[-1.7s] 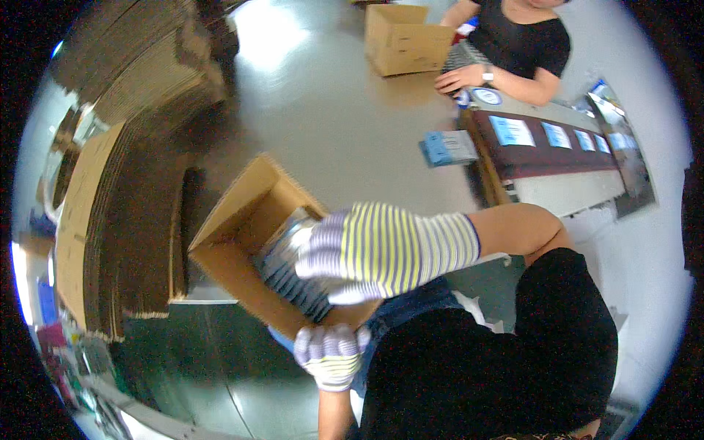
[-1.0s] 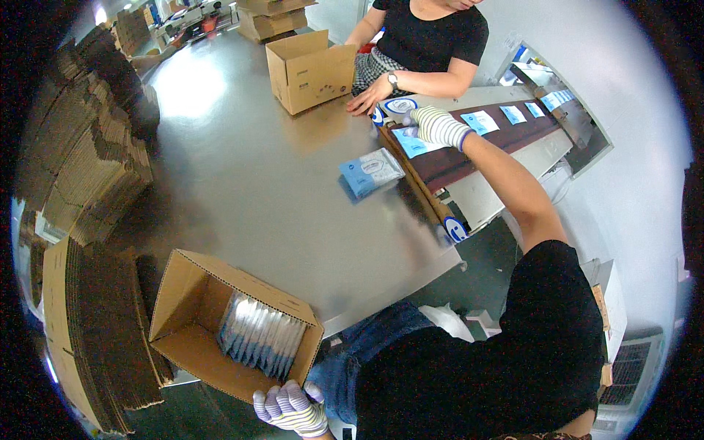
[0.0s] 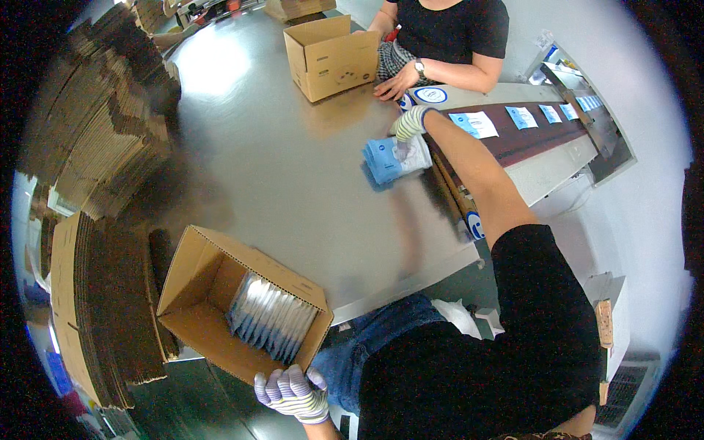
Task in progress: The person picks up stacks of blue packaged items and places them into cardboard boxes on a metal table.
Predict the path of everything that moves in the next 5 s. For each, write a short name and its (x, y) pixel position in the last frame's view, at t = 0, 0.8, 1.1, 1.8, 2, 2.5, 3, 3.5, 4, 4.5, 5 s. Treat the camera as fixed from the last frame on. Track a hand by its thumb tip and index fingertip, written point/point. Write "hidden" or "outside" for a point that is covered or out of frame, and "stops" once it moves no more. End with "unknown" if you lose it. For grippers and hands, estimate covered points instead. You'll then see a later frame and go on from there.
brown cardboard box: (243, 306) (219, 356) (194, 343) (170, 25) stops
brown cardboard box: (69, 302) (69, 302) (69, 302) (69, 302) (69, 302) (68, 302) (185, 320) (269, 270) (246, 272) (252, 269) (205, 274)
stack of blue packets: (396, 158) (217, 318) (224, 303) hidden hidden hidden hidden hidden hidden hidden hidden
left hand: (311, 366)/(298, 369) (326, 363)/(312, 370) (303, 372)/(289, 375) (230, 355)/(213, 346) (143, 372)/(118, 366) (102, 383)/(93, 380) outside (208, 386)/(205, 374) (231, 371)/(233, 347) (262, 305)/(248, 283) (184, 373)/(170, 345)
right hand: (406, 144)/(406, 138) (246, 317)/(215, 306) (290, 358)/(263, 328) (227, 219)/(218, 183) (255, 264)/(247, 234) (260, 265)/(252, 238) (260, 176)/(244, 151) (280, 143)/(285, 118) (241, 247)/(232, 174) (252, 233)/(254, 209) (266, 273)/(252, 214)

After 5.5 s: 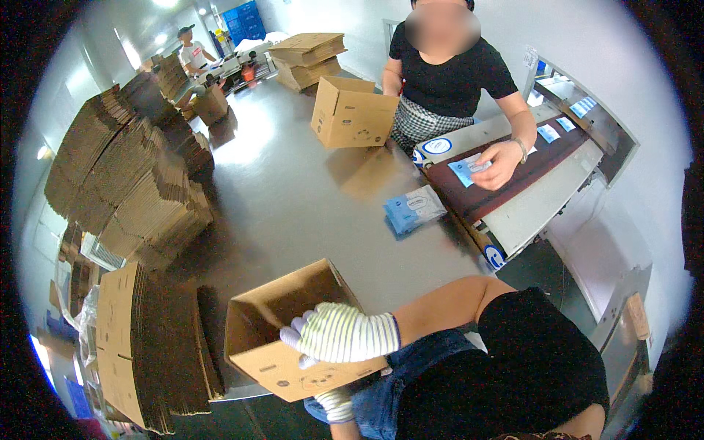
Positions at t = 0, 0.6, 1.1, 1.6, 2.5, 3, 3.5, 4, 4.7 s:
brown cardboard box: (303, 330) (293, 326) stops
left hand: (298, 379)/(304, 359) (295, 387)/(277, 385) (302, 383)/(299, 389) (293, 386)/(296, 387) (292, 388)/(295, 387) (292, 390)/(294, 388) (293, 388)/(294, 387) (293, 387)/(295, 387) (324, 376)/(314, 386)
right hand: (303, 360)/(293, 332) (288, 309)/(286, 301) (282, 295)/(278, 296) (278, 296)/(275, 297) (277, 294)/(274, 297) (276, 295)/(274, 297) (276, 293)/(274, 296) (277, 294)/(274, 296) (272, 294)/(264, 293)

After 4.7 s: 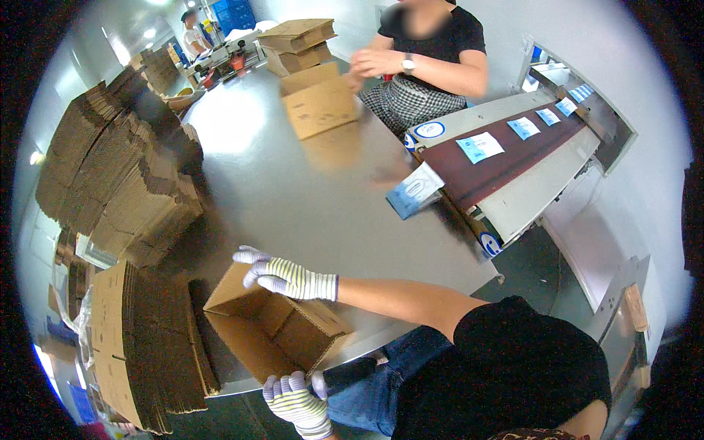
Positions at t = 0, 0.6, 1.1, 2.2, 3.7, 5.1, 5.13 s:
stack of blue packets: (412, 194) (412, 194) (412, 194) (389, 267) (315, 343) stops
stack of blue packets: hidden hidden hidden (432, 166) (432, 166) (411, 219) (409, 227)
left hand: (313, 371)/(303, 381) (302, 364)/(293, 380) (302, 366)/(293, 385) (299, 366)/(292, 384) (350, 370)/(337, 380) (347, 368)/(328, 379) (346, 368)/(327, 379)
right hand: (258, 286)/(249, 285) (338, 279)/(335, 270) (357, 221)/(357, 213) (406, 279)/(396, 259) (291, 336)/(262, 305) (420, 225)/(416, 207) (419, 236)/(413, 215)

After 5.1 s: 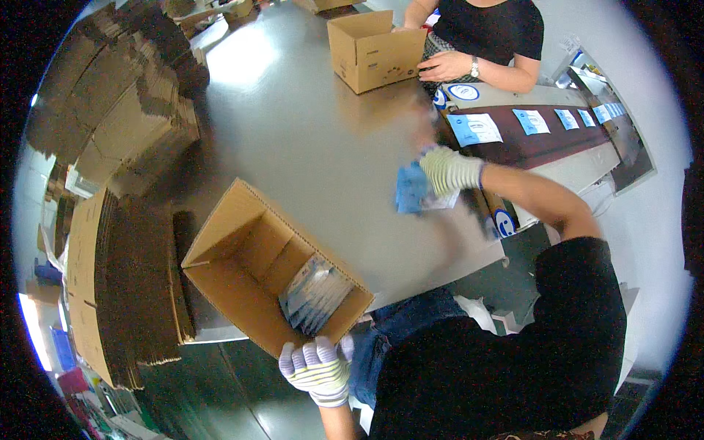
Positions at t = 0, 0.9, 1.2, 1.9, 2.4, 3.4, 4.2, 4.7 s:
brown cardboard box: (275, 269) (189, 396) (246, 341) (300, 265) (300, 259) (199, 350) (171, 248) (70, 72)
stack of blue packets: (425, 187) (291, 271) (291, 271) (291, 271) (291, 271) (291, 271) hidden hidden
stack of blue packets: hidden (428, 157) (428, 157) (428, 157) (428, 157) (344, 198) (256, 193) hidden
left hand: (345, 332)/(323, 342) (358, 331)/(344, 341) (346, 332)/(332, 343) (333, 332)/(321, 338) (333, 333)/(321, 339) (350, 328)/(333, 334) (303, 310)/(281, 295) (205, 357)/(184, 348)
right hand: (434, 199)/(431, 176) (337, 325)/(312, 315) (363, 320)/(338, 297) (435, 131)/(433, 119) (433, 123)/(433, 113) (366, 246)/(330, 195) (286, 227)/(274, 212) (274, 235)/(269, 210)

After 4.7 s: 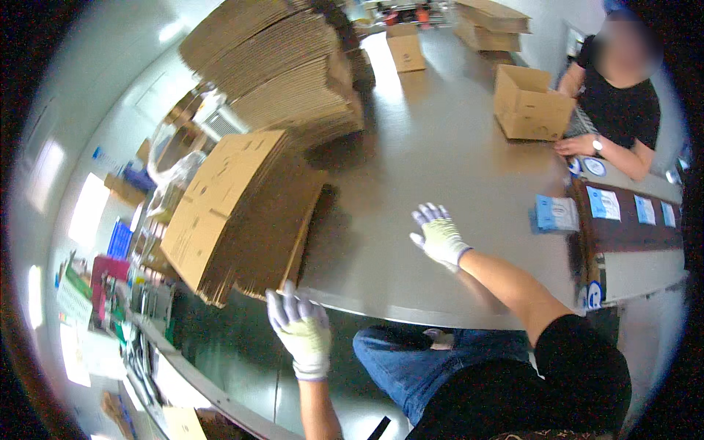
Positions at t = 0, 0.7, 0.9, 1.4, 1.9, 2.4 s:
brown cardboard box: (215, 203) (212, 205) (220, 215) (416, 302) (409, 278) (417, 273)
left hand: (313, 307)/(302, 290) (215, 273)/(205, 261) (242, 286)/(231, 273) (349, 355)/(337, 343) (367, 348)/(342, 309) (381, 305)/(364, 271)
right hand: (413, 235)/(416, 212) (422, 243)/(422, 223) (423, 249)/(424, 227) (481, 230)/(469, 175) (475, 302)/(471, 295) (476, 246)/(423, 268)

